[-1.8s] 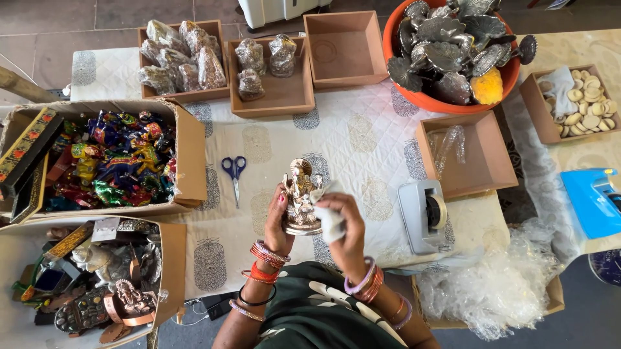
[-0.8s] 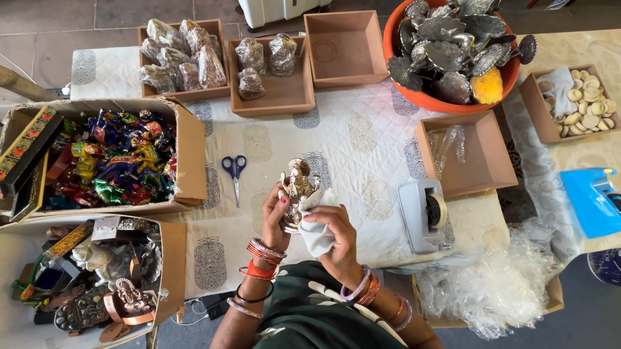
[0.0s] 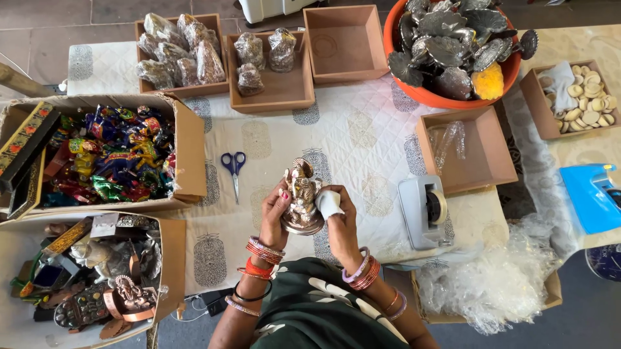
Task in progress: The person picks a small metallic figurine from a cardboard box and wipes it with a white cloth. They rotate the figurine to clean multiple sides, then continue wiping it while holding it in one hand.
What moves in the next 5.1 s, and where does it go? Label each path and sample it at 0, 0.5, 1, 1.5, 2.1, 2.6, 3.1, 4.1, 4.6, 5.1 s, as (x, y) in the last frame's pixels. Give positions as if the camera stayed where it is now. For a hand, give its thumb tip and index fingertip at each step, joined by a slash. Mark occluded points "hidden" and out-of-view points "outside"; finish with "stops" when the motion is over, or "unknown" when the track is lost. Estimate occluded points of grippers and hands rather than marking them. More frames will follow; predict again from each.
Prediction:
small metallic figurine: (302, 197) (301, 194) (301, 195) (299, 193) (304, 195) (293, 191) (290, 185) (308, 213) (299, 208) (295, 194)
white wiping cloth: (329, 204) (328, 208) (330, 207) (328, 211) (322, 220) (307, 225) (302, 222) (328, 201) (318, 218) (311, 221)
left hand: (287, 195)/(293, 175) (284, 191)/(291, 175) (283, 190)/(292, 176) (282, 190)/(289, 174) (288, 190)/(295, 174) (279, 191)/(291, 181) (283, 194)/(288, 178) (296, 206)/(305, 185) (290, 203)/(301, 185) (285, 198)/(292, 184)
right hand: (324, 207)/(323, 197) (322, 213)/(325, 204) (328, 218)/(323, 204) (322, 217)/(318, 207) (320, 218)/(320, 205) (303, 227)/(310, 211) (293, 229)/(301, 214) (324, 200)/(324, 192) (311, 218)/(315, 204) (305, 231)/(308, 214)

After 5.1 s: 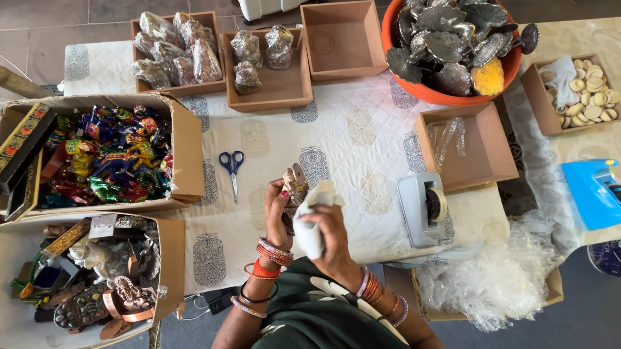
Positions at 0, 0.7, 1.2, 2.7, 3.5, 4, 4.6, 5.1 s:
small metallic figurine: (294, 192) (304, 206) (292, 193) (293, 189) (302, 195) stops
white wiping cloth: (310, 219) (330, 209) (313, 213) (312, 217) (327, 198) (327, 198) (322, 205) (317, 198)
left hand: (284, 196)/(291, 181) (287, 193)/(295, 179) (272, 189)/(280, 190) (273, 186)/(279, 188) (279, 190)/(286, 188) (280, 189)/(287, 188) (277, 192)/(285, 187) (281, 190)/(290, 191)
right hand: (304, 229)/(308, 213) (320, 202)/(320, 198) (307, 229)/(309, 208) (308, 226)/(315, 212) (320, 210)/(319, 194) (321, 207)/(320, 194) (322, 206)/(321, 186) (312, 202)/(322, 170)

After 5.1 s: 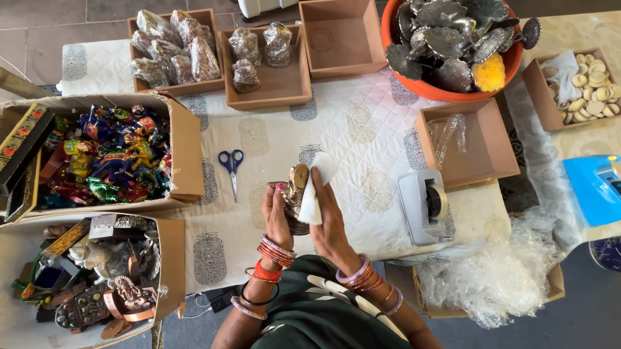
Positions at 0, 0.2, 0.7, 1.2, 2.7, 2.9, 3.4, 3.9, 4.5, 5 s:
white wiping cloth: (312, 196) (306, 201) (303, 195) (319, 188) (317, 205) (325, 202) (317, 199) (320, 189) (317, 192) (317, 184)
left hand: (277, 188)/(286, 189) (273, 185)/(281, 187) (282, 188)/(290, 192) (285, 187)/(291, 194) (277, 184)/(285, 189) (275, 185)/(286, 187) (301, 186)/(286, 167) (291, 188)/(281, 177) (294, 187)/(284, 174) (285, 189)/(282, 175)
right hand: (308, 200)/(317, 168) (304, 214)/(310, 180) (295, 213)/(302, 173) (313, 201)/(322, 166) (312, 215)/(316, 188) (328, 202)/(321, 201) (318, 215)/(318, 184) (321, 198)/(315, 181) (319, 205)/(313, 187) (314, 209)/(314, 183)

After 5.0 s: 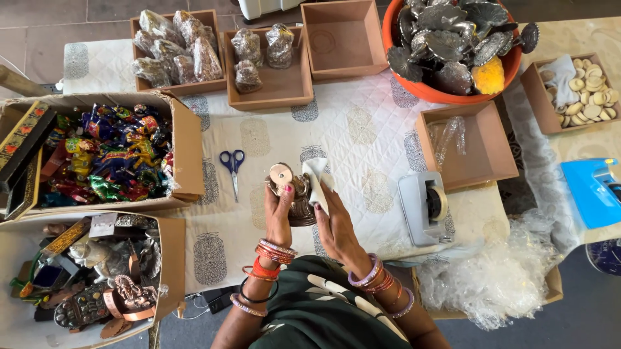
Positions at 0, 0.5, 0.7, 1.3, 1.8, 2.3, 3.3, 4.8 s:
small metallic figurine: (296, 197) (297, 199) (284, 192) (293, 199) (287, 195) (282, 189) (295, 197) (300, 190)
white wiping cloth: (318, 183) (316, 189) (307, 211) (317, 203) (317, 211) (313, 210) (323, 215) (322, 200)
left hand: (286, 188)/(283, 174) (288, 187)/(288, 176) (279, 186)/(281, 177) (286, 190)/(287, 181) (281, 185)/(280, 175) (301, 194)/(276, 174) stops
right hand: (315, 208)/(315, 182) (320, 208)/(319, 191) (309, 231)/(309, 201) (319, 217)/(318, 193) (321, 230)/(316, 208) (313, 227)/(311, 208) (319, 228)/(320, 213) (311, 218)/(312, 203)

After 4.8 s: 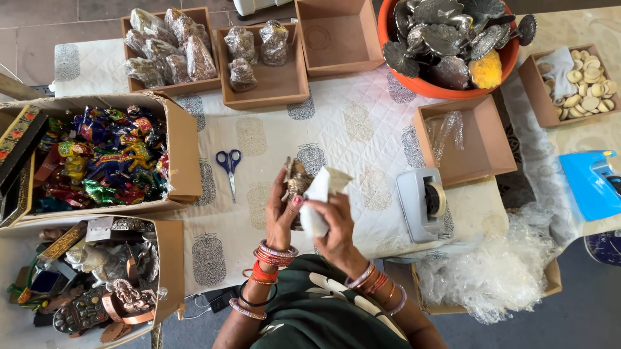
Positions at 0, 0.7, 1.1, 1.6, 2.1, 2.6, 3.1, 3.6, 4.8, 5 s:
small metallic figurine: (297, 189) (309, 210) (297, 203) (297, 203) (301, 203) (302, 201) (306, 210) (310, 215) (313, 222) (314, 223)
white wiping cloth: (319, 199) (329, 190) (315, 195) (318, 193) (325, 185) (328, 186) (337, 190) (341, 194) (356, 203) (347, 206)
left hand: (299, 197)/(284, 168) (314, 214)/(308, 174) (302, 203)/(296, 168) (304, 206)/(299, 170) (310, 210)/(304, 171) (311, 210)/(297, 167) (305, 217)/(305, 178) (304, 215)/(310, 198) (308, 227)/(315, 203) (309, 227)/(315, 203)
right hand: (309, 217)/(310, 203) (323, 205)/(325, 193) (316, 227)/(314, 207) (320, 218)/(321, 205) (324, 211)/(323, 202) (325, 207)/(324, 198) (336, 191)/(334, 182) (338, 192)/(335, 183) (354, 196)/(352, 186) (341, 203)/(341, 191)

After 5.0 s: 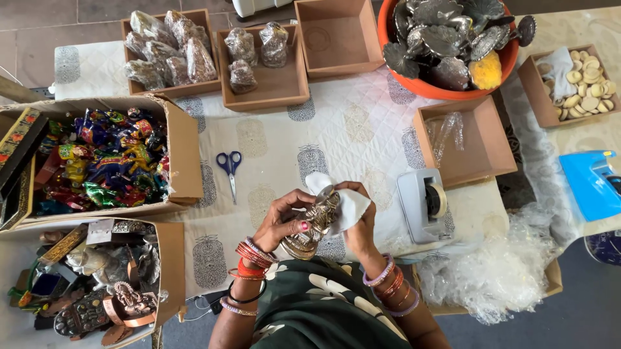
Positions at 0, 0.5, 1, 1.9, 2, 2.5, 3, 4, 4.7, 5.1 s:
small metallic figurine: (313, 222) (306, 216) (302, 214) (299, 213) (298, 219) (298, 220) (298, 217) (310, 221) (304, 212) (293, 206)
white wiping cloth: (346, 206) (333, 193) (327, 194) (329, 199) (329, 213) (328, 201) (332, 209) (341, 197) (330, 205) (317, 208)
left hand: (308, 226)/(315, 203) (305, 216)/(308, 195) (297, 210)/(303, 193) (294, 210)/(303, 196) (292, 209)/(301, 195) (296, 210)/(305, 198) (294, 208)/(306, 198) (309, 216)/(316, 198) (298, 205)/(306, 193) (287, 203)/(298, 191)
right hand: (341, 203)/(340, 191) (327, 217)/(329, 207) (317, 214)/(321, 203) (321, 219)/(325, 210) (321, 220)/(326, 214) (322, 219)/(324, 211) (330, 226)/(326, 216) (333, 199)/(339, 183) (329, 209)/(327, 198) (322, 216)/(316, 206)

